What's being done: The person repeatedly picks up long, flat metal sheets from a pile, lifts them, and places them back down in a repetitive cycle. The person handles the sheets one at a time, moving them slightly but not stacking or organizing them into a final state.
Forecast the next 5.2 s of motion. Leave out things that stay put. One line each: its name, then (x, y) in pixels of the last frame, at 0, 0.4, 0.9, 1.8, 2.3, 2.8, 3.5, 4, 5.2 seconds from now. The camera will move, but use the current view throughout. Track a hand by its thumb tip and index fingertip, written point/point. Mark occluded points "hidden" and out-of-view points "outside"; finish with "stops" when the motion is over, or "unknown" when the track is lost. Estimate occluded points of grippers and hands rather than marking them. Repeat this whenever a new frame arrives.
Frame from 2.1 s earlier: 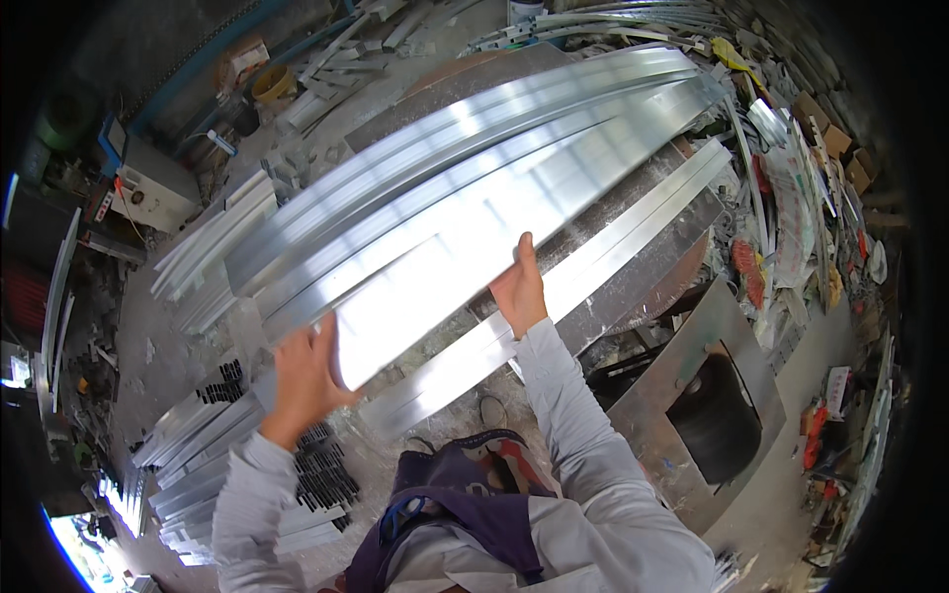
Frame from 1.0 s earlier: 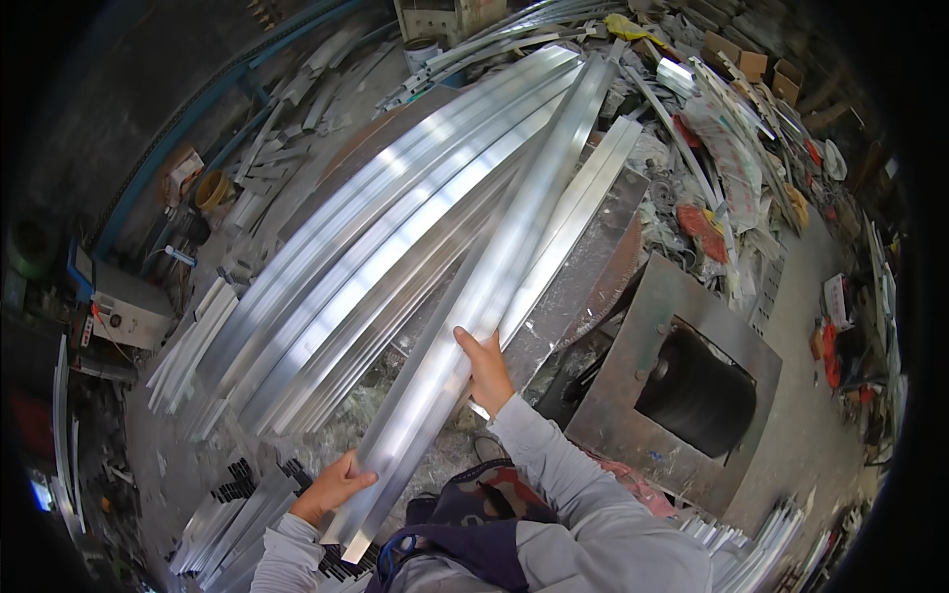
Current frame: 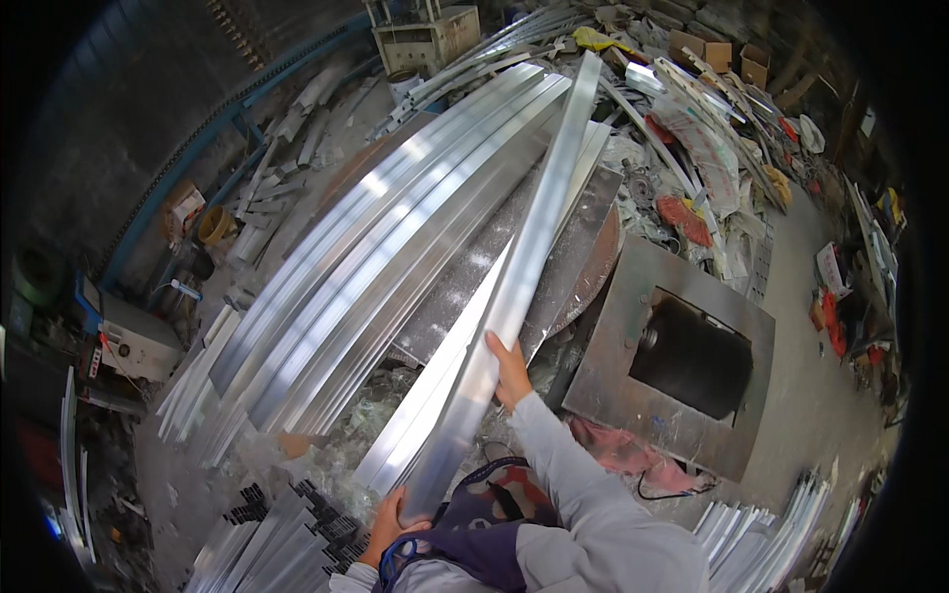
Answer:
long silver aluminum profile: (507, 308) (578, 439) (632, 463) (594, 529) (572, 565) (653, 472) outside (533, 592) outside
left hand: (428, 523)/(403, 490) (462, 577)/(449, 553) outside/(516, 572) outside outside (637, 515)/(618, 501) outside outside outside
right hand: (487, 334)/(493, 323) (545, 465)/(555, 448) (608, 487)/(610, 475) (543, 569)/(553, 565) outside (673, 398)/(678, 398) outside (546, 565)/(548, 559) outside

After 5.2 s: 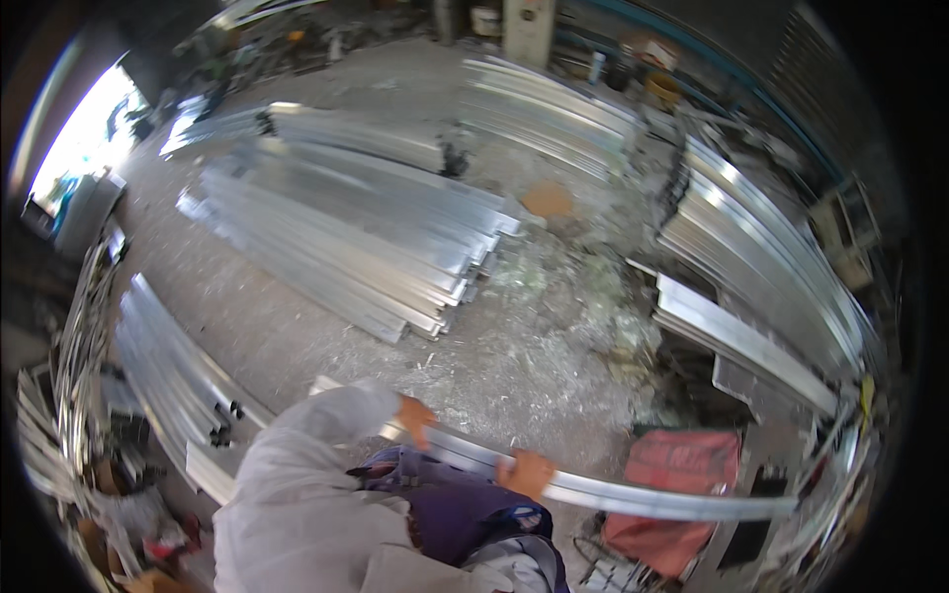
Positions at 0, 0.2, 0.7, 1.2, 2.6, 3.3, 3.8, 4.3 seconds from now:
long silver aluminum profile: (507, 470) (514, 485) (656, 515) (694, 511) (709, 506) (553, 482) (644, 488) (693, 514)
left hand: (426, 453)/(433, 436) (367, 435)/(371, 420) (594, 499)/(573, 489) (629, 515)/(627, 488) (677, 512)/(660, 485) (356, 415)/(357, 398) (511, 477)/(524, 448) (636, 519)/(634, 494)
right hand: (505, 463)/(519, 456) (449, 463)/(457, 437) (665, 515)/(676, 495) (721, 511)/(726, 500) (744, 505)/(747, 500) (475, 455)/(481, 449) (627, 485)/(627, 477) (722, 509)/(725, 504)

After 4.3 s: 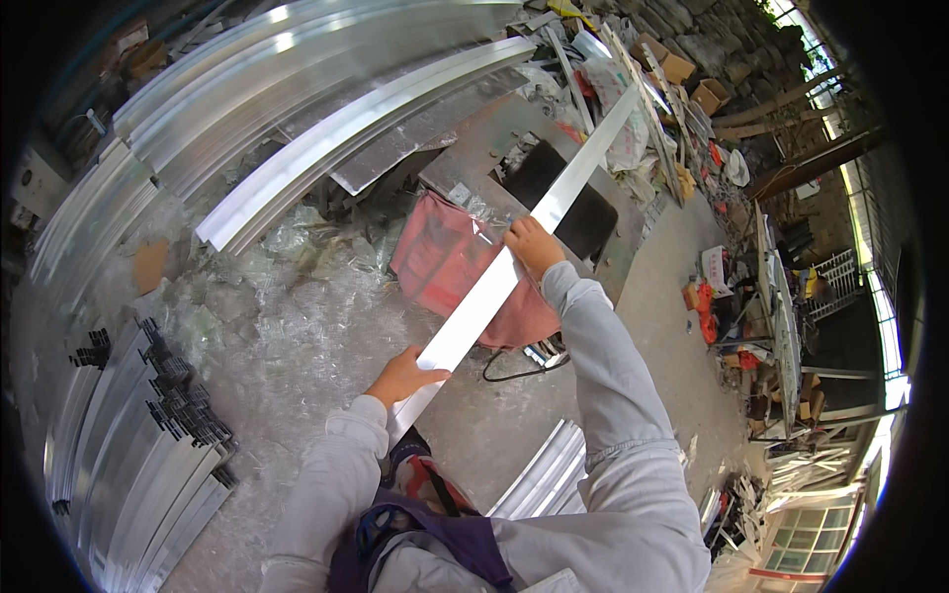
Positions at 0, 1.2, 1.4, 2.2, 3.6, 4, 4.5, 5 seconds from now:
long silver aluminum profile: (489, 294) (479, 306) (504, 275) (370, 414) (410, 362) (364, 414) (483, 278) (451, 297)
left hand: (444, 378)/(422, 355) (403, 398)/(379, 385) (476, 322)/(446, 322) (253, 522)/(264, 535) (314, 486)/(304, 473) (269, 551)/(258, 543) (430, 347)/(392, 346) (390, 374)/(360, 367)
right hand: (513, 248)/(509, 242) (482, 279)/(475, 274) (537, 221)/(532, 215) (305, 494)/(301, 489) (369, 405)/(362, 401) (298, 506)/(295, 502) (495, 255)/(491, 244) (458, 283)/(454, 270)

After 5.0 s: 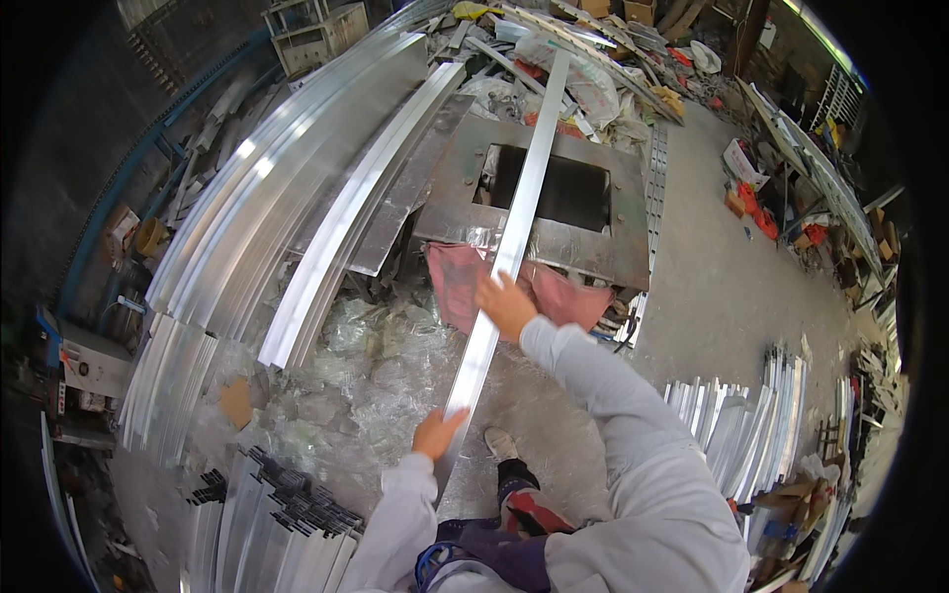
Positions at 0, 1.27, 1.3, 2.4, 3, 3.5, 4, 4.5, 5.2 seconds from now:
long silver aluminum profile: (488, 323) (511, 295) (513, 294) (477, 405) (539, 274) (488, 364) (482, 460) (538, 315) (487, 366)
left hand: (463, 413)/(440, 418) (471, 365)/(498, 383) (473, 361)/(497, 379) (431, 560)/(427, 546) (507, 380)/(495, 361) (456, 513)/(450, 493) outside (507, 453)/(491, 432) (457, 518)/(445, 499)
right hand: (487, 309)/(479, 299) (512, 284)/(508, 275) (514, 281)/(509, 273) (466, 485)/(456, 480) (534, 268)/(536, 273) (466, 352)/(465, 321) (436, 553)/(424, 531) (517, 289)/(511, 270) (460, 379)/(457, 352)

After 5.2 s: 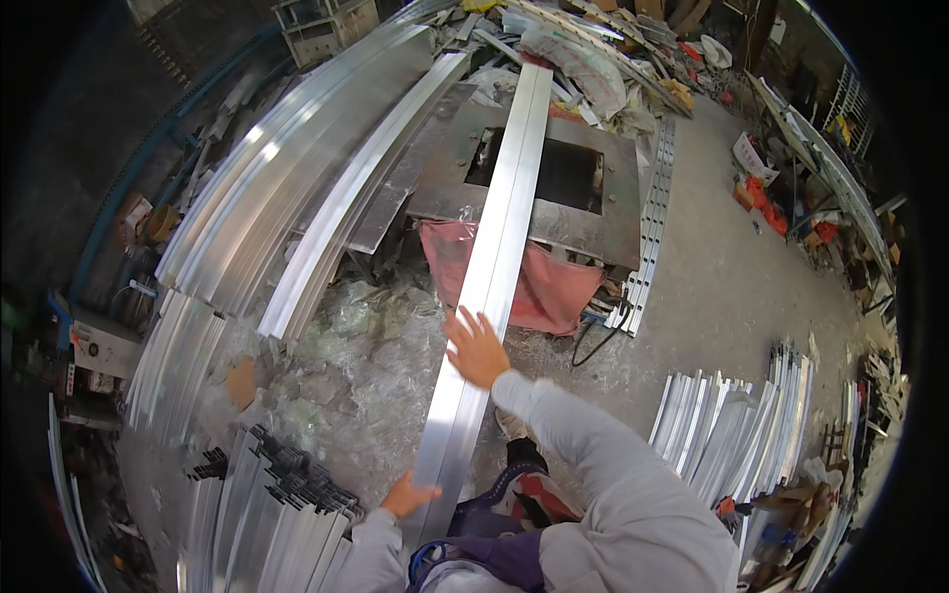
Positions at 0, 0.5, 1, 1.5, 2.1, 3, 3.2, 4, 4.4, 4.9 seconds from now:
long silver aluminum profile: (477, 341) (469, 426) (536, 268) (508, 265) (463, 438) (488, 381) (507, 307) (493, 308) (466, 428) (352, 434)
left hand: (441, 493)/(431, 474) outside/(405, 581) (514, 363)/(504, 348) (487, 378)/(479, 362) (406, 590)/(402, 575) (446, 522)/(423, 497) (481, 443)/(460, 415) (458, 442)/(444, 421) outside/(401, 592) (406, 570)/(388, 544)
right hand: (449, 352)/(447, 325) (424, 525)/(410, 507) (518, 231)/(516, 210) (493, 254)/(493, 230) (421, 519)/(414, 492) (472, 393)/(478, 383) (499, 301)/(513, 297) (542, 288)/(537, 291) (511, 367)/(459, 373) (360, 474)/(352, 429)

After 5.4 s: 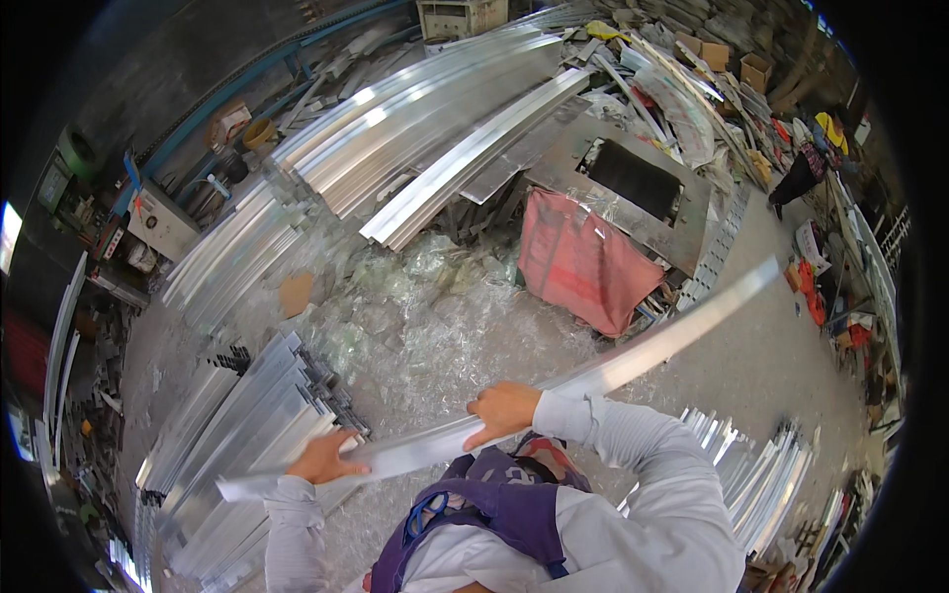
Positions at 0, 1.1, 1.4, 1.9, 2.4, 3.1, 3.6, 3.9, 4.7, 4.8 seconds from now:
long silver aluminum profile: (497, 421) (579, 283) (534, 370) (556, 331) (602, 237) (513, 383) (572, 280) (603, 251) (513, 383) (517, 372)
left hand: (369, 470)/(357, 432) (523, 369)/(509, 373) (440, 484)/(439, 491) (479, 438)/(471, 443) (589, 257)/(568, 279) (414, 503)/(414, 501) (515, 383)/(497, 365) (579, 313)/(562, 302) (383, 497)/(388, 518) (389, 491)/(393, 510)
right hand: (471, 447)/(481, 412) (547, 264)/(565, 274) (470, 393)/(491, 401) (509, 342)/(524, 349) (589, 190)/(598, 201) (444, 462)/(450, 451) (558, 299)/(550, 296) (614, 219)/(609, 216) (457, 446)/(451, 439) (463, 435)/(457, 429)

